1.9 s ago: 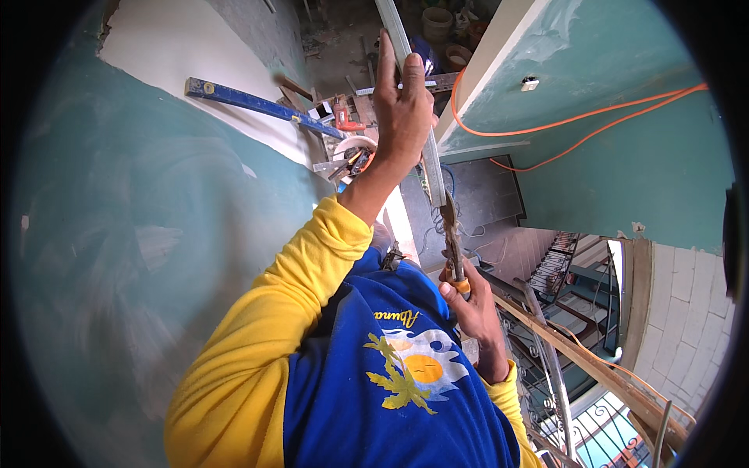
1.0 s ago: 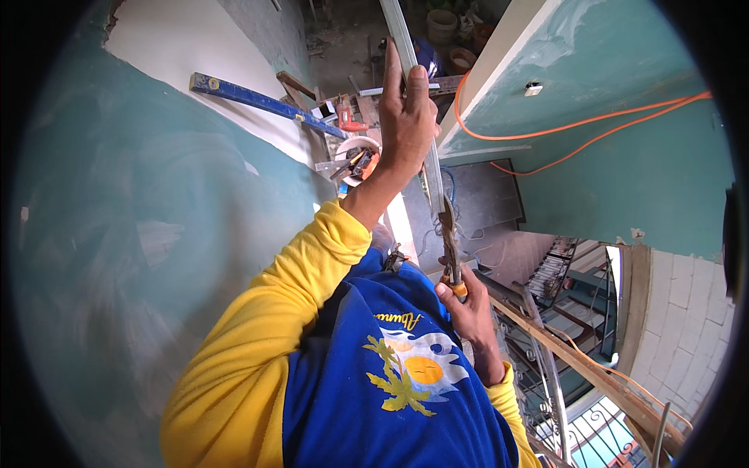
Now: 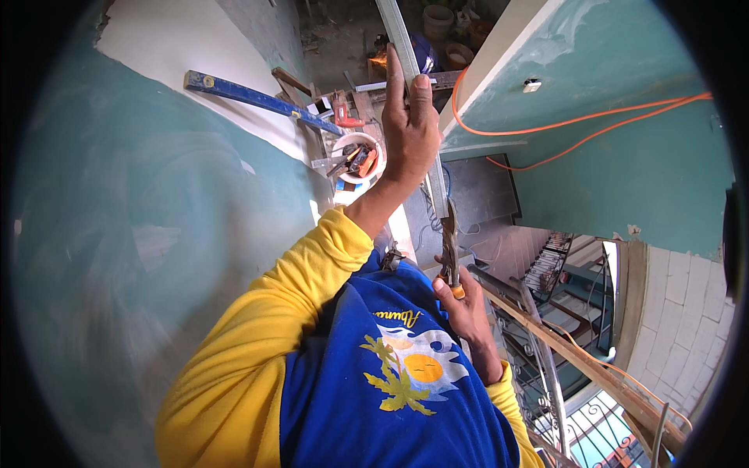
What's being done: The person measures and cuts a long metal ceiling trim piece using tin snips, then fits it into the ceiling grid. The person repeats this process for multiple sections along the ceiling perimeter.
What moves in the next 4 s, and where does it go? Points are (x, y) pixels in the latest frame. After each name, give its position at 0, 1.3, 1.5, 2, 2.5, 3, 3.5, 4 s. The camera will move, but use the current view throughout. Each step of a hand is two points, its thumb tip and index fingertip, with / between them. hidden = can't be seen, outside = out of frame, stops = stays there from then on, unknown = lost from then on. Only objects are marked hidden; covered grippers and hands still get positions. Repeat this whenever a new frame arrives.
silver metal trim channel: (421, 103) (418, 108) (423, 109) (424, 109) (426, 108) (405, 84) (400, 82) (412, 82)
left hand: (424, 79)/(393, 49) (426, 89)/(401, 62) (428, 88)/(400, 60) (430, 91)/(403, 65) (431, 93)/(408, 65) (381, 59)/(406, 70) (379, 54)/(413, 75) (398, 52)/(403, 36)
right hand: (434, 283)/(437, 264) (433, 284)/(441, 262) (433, 281)/(440, 258) (431, 281)/(440, 260) (431, 279)/(441, 259) (425, 291)/(445, 264) (433, 289)/(454, 261) (430, 288)/(446, 258)

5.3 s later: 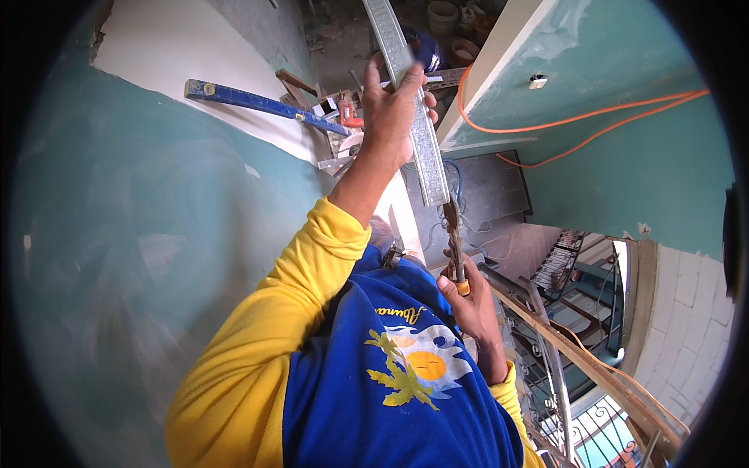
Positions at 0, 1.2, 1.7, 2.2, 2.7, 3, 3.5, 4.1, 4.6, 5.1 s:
silver metal trim channel: (412, 97) (400, 90) (402, 92) (411, 96) (411, 97) (416, 100) (416, 98) (386, 94) (388, 104) (391, 106)
left hand: (422, 67)/(402, 58) (417, 72)/(404, 59) (416, 77)/(407, 69) (428, 89)/(411, 68) (427, 92)/(418, 84) (433, 95)/(424, 92) (432, 91)/(424, 89) (378, 74)/(390, 82) (375, 80)/(392, 92) (376, 79)/(396, 90)
right hand: (437, 281)/(450, 254) (432, 271)/(433, 258) (434, 272)/(438, 266) (434, 275)/(438, 260) (438, 276)/(441, 267) (439, 274)/(441, 268) (437, 279)/(443, 271) (436, 283)/(462, 253) (437, 274)/(477, 234) (438, 273)/(479, 231)

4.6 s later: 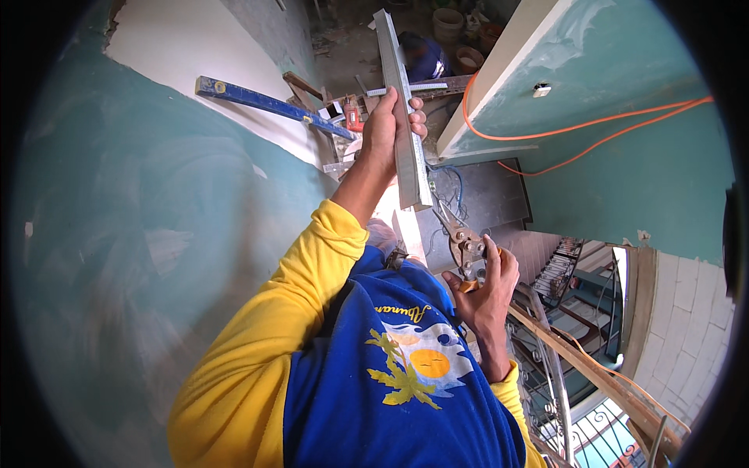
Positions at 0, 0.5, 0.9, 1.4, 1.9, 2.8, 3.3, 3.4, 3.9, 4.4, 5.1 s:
silver metal trim channel: (403, 109) (406, 111) (391, 103) (424, 99) (437, 104) (439, 118) (444, 123) (444, 124) (425, 147) (425, 149) (422, 152)
orange-handled tin snips: (465, 247) (466, 246) (465, 250) (488, 239) (491, 237) (479, 233) (461, 248) (460, 250) (460, 238) (461, 231) (462, 228)
left hand: (390, 85)/(407, 97) (392, 84)/(411, 95) (390, 87)/(392, 95) (443, 90)/(435, 91) (458, 98)/(447, 100) (460, 130)/(450, 121) (460, 141)/(449, 119) (461, 144)/(448, 122) (433, 148)/(432, 156) (436, 146)/(438, 161) (436, 152)/(431, 157)
right hand: (446, 277)/(487, 238) (447, 275)/(489, 235) (443, 287)/(474, 244) (477, 267)/(517, 228) (481, 262)/(522, 228) (477, 256)/(505, 218) (447, 290)/(466, 237) (447, 291)/(462, 239) (444, 272)/(458, 235) (441, 261)/(457, 231) (441, 259)/(458, 228)

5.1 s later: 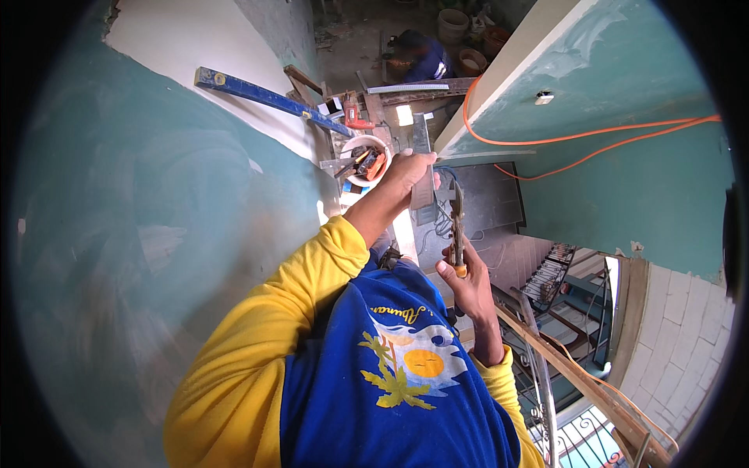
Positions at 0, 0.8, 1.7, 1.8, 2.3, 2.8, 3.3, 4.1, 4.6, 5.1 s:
silver metal trim channel: (421, 156) (428, 166) (420, 157) (419, 155) (401, 98) (400, 83) (401, 81) (403, 79) (411, 83) (425, 104)
orange-handled tin snips: (458, 234) (472, 226) (448, 231) (448, 235) (440, 251) (441, 236) (445, 230) (447, 231) (472, 240) (468, 215)
left hand: (435, 156)/(430, 160) (436, 167)/(439, 176) (430, 152)/(433, 164) (431, 152)/(430, 163) (405, 90)/(412, 79) (407, 77)/(399, 46) (406, 74)/(399, 46) (411, 73)/(403, 48) (426, 65)/(423, 69) (444, 102)/(443, 104)
right hand: (435, 265)/(453, 233) (449, 256)/(455, 246) (427, 264)/(454, 230) (429, 268)/(457, 231) (429, 294)/(428, 261) (422, 278)/(429, 252) (426, 270)/(429, 248) (426, 265)/(432, 254) (440, 278)/(481, 224) (460, 255)/(496, 199)

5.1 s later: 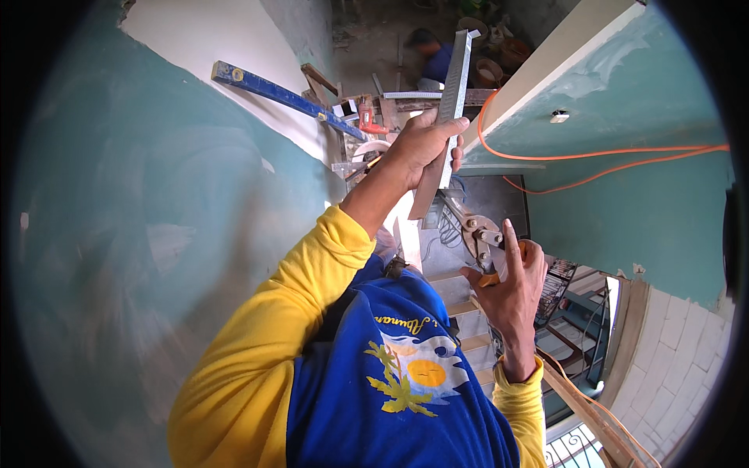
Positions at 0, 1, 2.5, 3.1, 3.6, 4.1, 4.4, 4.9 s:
silver metal trim channel: (446, 122) (419, 118) (457, 161) (454, 157) (452, 153) (450, 155) (449, 158) (447, 166)
left hand: (466, 122)/(464, 123) (440, 112)/(434, 116) (464, 152)/(464, 162) (462, 152)/(462, 163) (465, 152)/(463, 159) (461, 154)/(460, 162) (456, 153)/(456, 165) (455, 154)/(459, 169)
right hand: (469, 274)/(508, 222) (484, 269)/(518, 220) (463, 286)/(499, 233) (479, 274)/(504, 230) (470, 288)/(486, 243) (462, 286)/(480, 237) (459, 267)/(490, 221) (475, 239)/(505, 216)

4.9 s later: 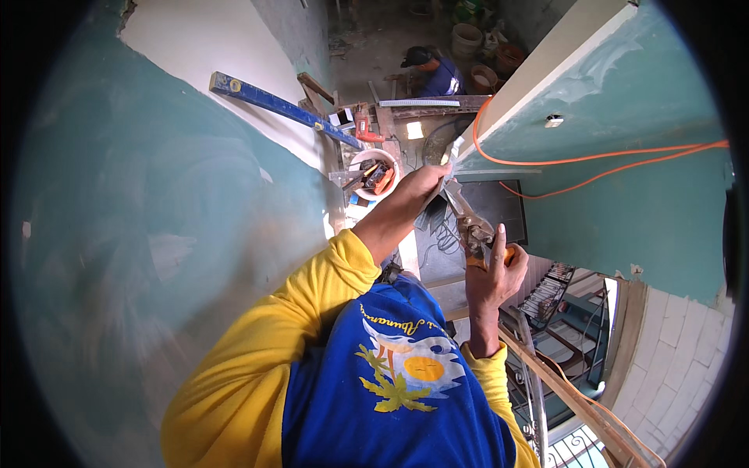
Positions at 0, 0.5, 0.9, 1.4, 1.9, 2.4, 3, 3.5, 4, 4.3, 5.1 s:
silver metal trim channel: (442, 175) (428, 125) (446, 132) (434, 131) (442, 114) (436, 122) (435, 111) (413, 103) (399, 100) (399, 105) (382, 100)
orange-handled tin snips: (474, 230) (474, 237) (477, 229) (477, 240) (469, 258) (481, 253) (474, 253) (449, 270) (447, 263) stops
left hand: (451, 164)/(455, 178) (438, 122)/(437, 128) (455, 128)/(461, 127) (436, 118)/(446, 125) (458, 116)/(451, 117) (458, 121)/(447, 120) (457, 113)/(447, 111) (425, 86)/(421, 91) (407, 84)/(405, 93) (419, 89)/(408, 90) (414, 106)/(393, 90)
right hand: (471, 247)/(501, 224) (449, 267)/(492, 226) (458, 259)/(499, 215) (447, 271)/(482, 230) (446, 294)/(486, 248) (466, 274)/(511, 240) (450, 287)/(495, 243) (425, 309)/(448, 263) (423, 300)/(451, 258) (423, 297)/(443, 260) (440, 301)/(453, 265)

